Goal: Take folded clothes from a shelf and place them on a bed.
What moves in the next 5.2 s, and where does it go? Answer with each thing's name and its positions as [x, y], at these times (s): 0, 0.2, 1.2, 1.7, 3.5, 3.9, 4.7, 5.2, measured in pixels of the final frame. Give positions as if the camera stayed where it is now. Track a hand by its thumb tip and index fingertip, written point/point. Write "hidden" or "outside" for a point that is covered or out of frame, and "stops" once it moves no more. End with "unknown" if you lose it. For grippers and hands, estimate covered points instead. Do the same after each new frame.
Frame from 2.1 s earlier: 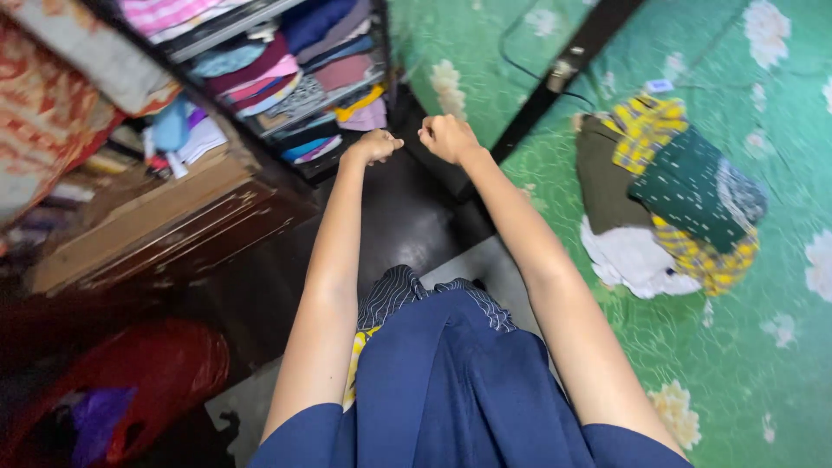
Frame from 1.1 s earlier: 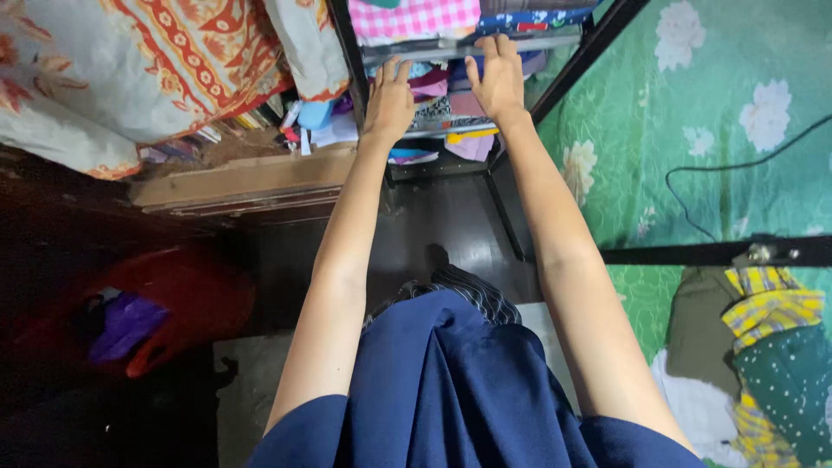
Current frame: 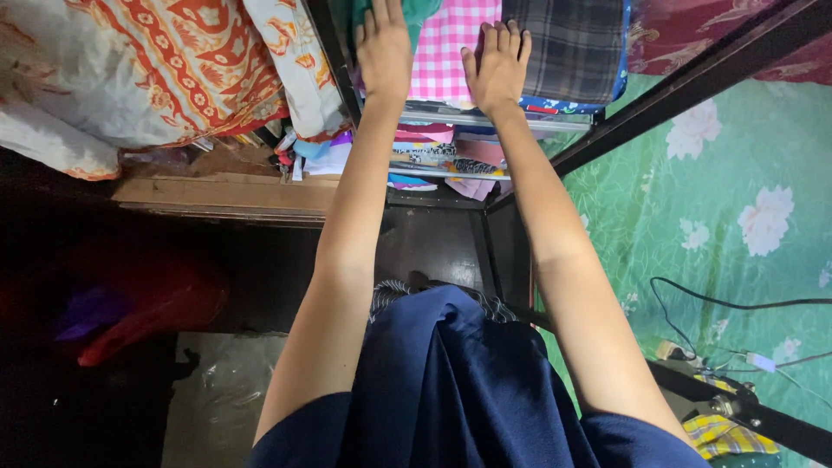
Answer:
teal green garment: [413, 16] [421, 23] [410, 85] [422, 153] outside outside outside outside
left hand: [391, 28]/outside [398, 39]/[393, 16] [415, 129]/[413, 109] [423, 174]/[399, 163] outside [688, 456]/[684, 420] [657, 451]/[668, 423] [645, 449]/[659, 419]
right hand: [467, 48]/[488, 24] [486, 42]/[481, 41] [469, 59]/[449, 70] [478, 127]/[480, 129] outside outside outside outside

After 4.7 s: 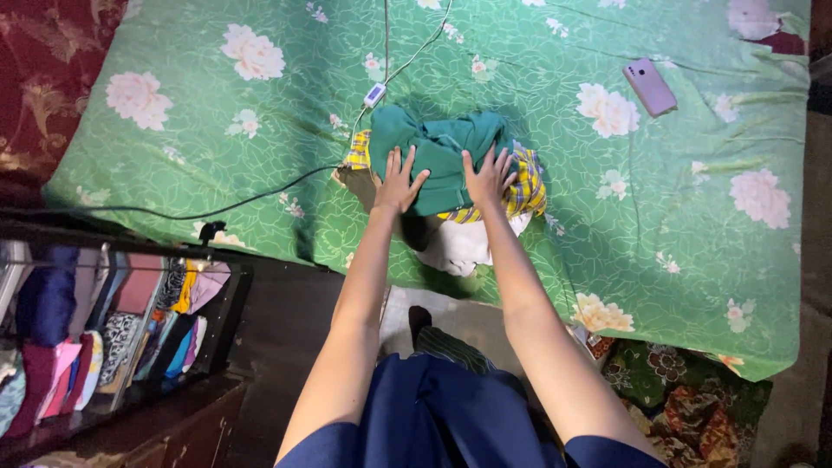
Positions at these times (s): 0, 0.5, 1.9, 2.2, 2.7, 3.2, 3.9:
teal green garment: [439, 153] [430, 112] stops
left hand: [425, 170]/[412, 149] [420, 182]/[404, 157] [157, 334]/[162, 331] [86, 385]/[78, 380] outside outside outside
right hand: [464, 150]/[492, 144] [459, 153]/[489, 138] [217, 271]/[229, 254] [144, 303]/[141, 282] outside outside outside

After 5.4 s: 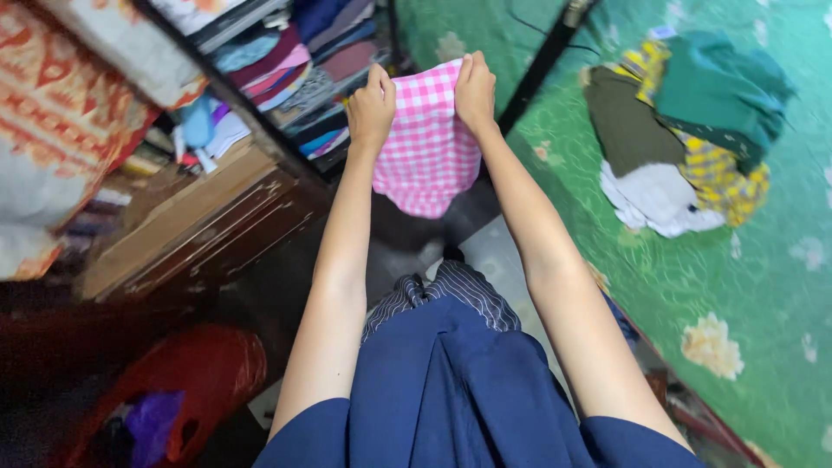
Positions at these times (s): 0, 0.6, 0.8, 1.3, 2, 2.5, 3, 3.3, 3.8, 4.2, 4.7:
pink gingham garment: [424, 140] [631, 152] [701, 147] [740, 115] [653, 139] [711, 108] stops
left hand: [384, 78]/[380, 81] [637, 86]/[629, 85] [722, 82]/[712, 76] [740, 81]/[758, 45] [631, 154]/[633, 135] [643, 145]/[641, 123] [602, 157]/[601, 141] [571, 157]/[572, 137] [494, 140]/[488, 117] [419, 134]/[406, 108] [321, 97]/[298, 73]
right hand: [468, 56]/[467, 66] [709, 97]/[700, 107] [782, 103]/[770, 114] [795, 98]/[821, 85] [656, 155]/[678, 142] [691, 145]/[734, 135] [666, 131]/[699, 113] [602, 132]/[606, 129] [521, 126]/[521, 124] [454, 116]/[452, 107] [355, 63]/[355, 40]

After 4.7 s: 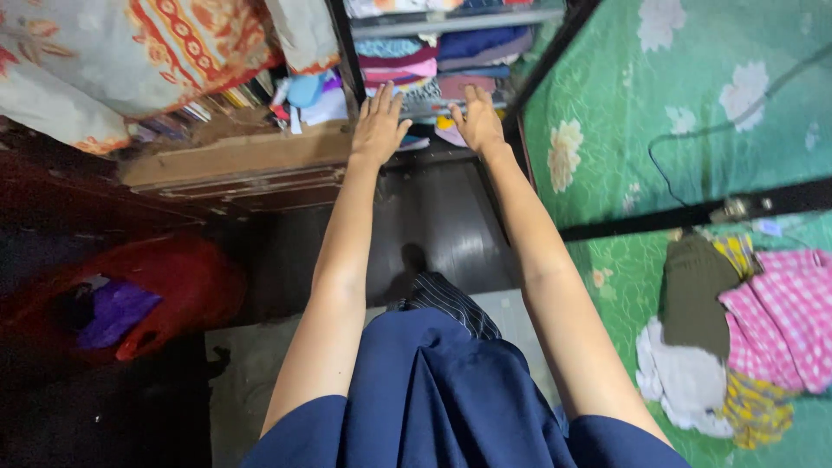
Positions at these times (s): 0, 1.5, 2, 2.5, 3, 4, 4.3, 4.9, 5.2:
white garment with orange flowers: [397, 7] outside outside [378, 20] [399, 121] [604, 253] [712, 289] outside [765, 308]
left hand: [408, 122]/[399, 91] [374, 25]/[367, 25] [356, 27]/[342, 28] [362, 49]/[358, 79] [384, 103]/[379, 122] [620, 240]/[592, 244] [734, 282]/[691, 277] outside/[786, 298] [739, 295]/[741, 273]
right hand: [454, 108]/[466, 87] [401, 23]/[415, 1] [396, 33]/[419, 7] [396, 62]/[399, 47] [418, 122]/[436, 103] [644, 279]/[659, 272] [749, 324]/[772, 326] outside [761, 353]/[822, 352]

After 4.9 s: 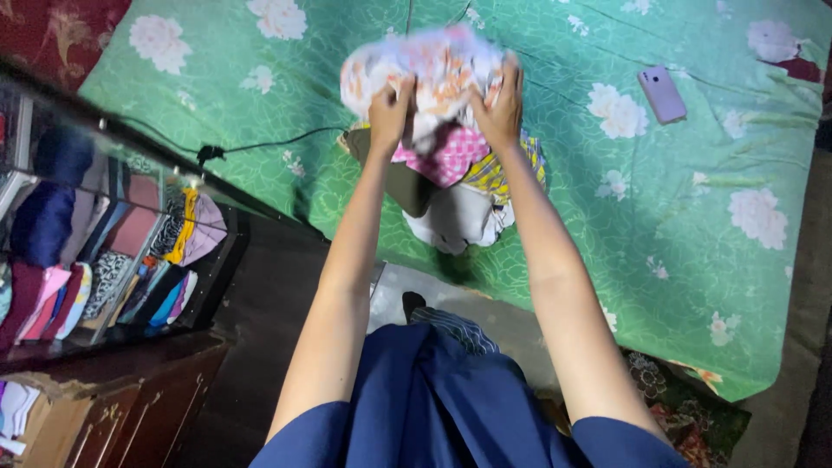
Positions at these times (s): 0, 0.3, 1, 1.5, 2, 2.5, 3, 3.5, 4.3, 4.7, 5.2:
white garment with orange flowers: [426, 81] [430, 113] [427, 122] [436, 95] stops
left hand: [414, 85]/[407, 107] [411, 125]/[393, 114] [415, 151]/[415, 128] [397, 165]/[392, 154] [305, 209]/[306, 215] [206, 291]/[212, 295] [111, 363]/[110, 363] [15, 328]/outside outside [2, 315]/outside [20, 333]/[16, 343]
right hand: [473, 93]/[502, 60] [471, 131]/[481, 92] [466, 152]/[457, 119] [437, 140]/[434, 124] [340, 189]/[360, 189] [249, 239]/[269, 232] [152, 296]/[174, 285] [31, 282]/[22, 272] outside outside/[6, 261] [16, 281]/[27, 274]

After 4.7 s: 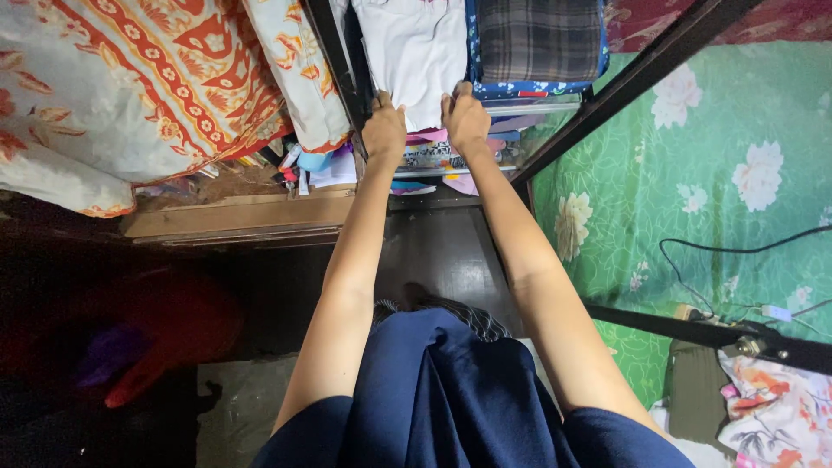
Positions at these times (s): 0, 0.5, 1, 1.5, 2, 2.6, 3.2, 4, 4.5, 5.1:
plain white garment: [416, 58] [411, 92] [438, 188] [507, 341] [655, 436] outside outside outside outside outside
left hand: [401, 109]/[379, 95] [405, 143]/[391, 141] [422, 213]/[402, 218] [508, 278]/[484, 274] [646, 387]/[619, 371] outside [825, 451]/outside [745, 421]/[778, 411] [702, 390]/[694, 375] [594, 325]/[579, 315]
right hand: [446, 96]/[459, 95] [455, 122]/[463, 125] [474, 202]/[486, 208] [547, 284]/[555, 294] [690, 389]/[690, 407] outside outside [784, 445]/outside [800, 450]/outside [662, 338]/[664, 351]

